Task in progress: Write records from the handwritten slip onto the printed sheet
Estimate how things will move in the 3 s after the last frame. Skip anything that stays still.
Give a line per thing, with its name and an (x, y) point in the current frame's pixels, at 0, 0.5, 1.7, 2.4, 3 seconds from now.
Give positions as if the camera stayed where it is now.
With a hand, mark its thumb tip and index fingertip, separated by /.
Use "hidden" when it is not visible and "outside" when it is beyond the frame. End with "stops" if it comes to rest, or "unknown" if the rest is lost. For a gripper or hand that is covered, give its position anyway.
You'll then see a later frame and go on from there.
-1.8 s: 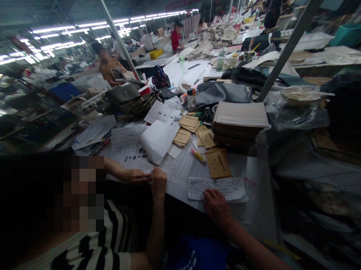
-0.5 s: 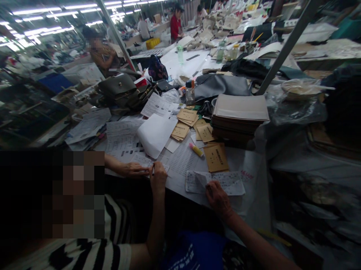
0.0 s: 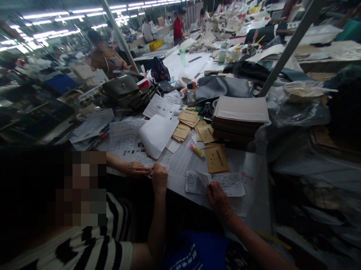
right hand: (210, 187)/(208, 189) (209, 189)/(206, 190) (208, 188)/(199, 185) (211, 194)/(201, 188) (214, 199)/(205, 193)

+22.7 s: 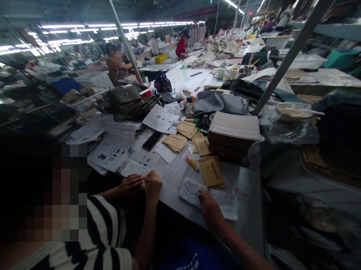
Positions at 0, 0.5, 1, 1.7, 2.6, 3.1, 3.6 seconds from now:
right hand: (204, 199)/(197, 195) (207, 205)/(200, 200) (207, 210)/(197, 207) (203, 218)/(192, 214) (200, 215)/(191, 212) (200, 216)/(191, 214) (197, 217)/(188, 215)

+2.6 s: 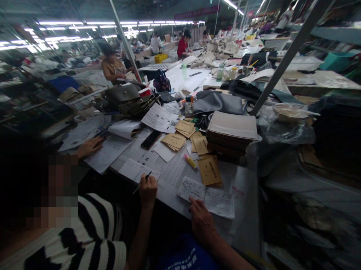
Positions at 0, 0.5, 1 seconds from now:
left hand: (152, 179)/(152, 181) (145, 179)/(146, 180) (143, 177)/(146, 172)

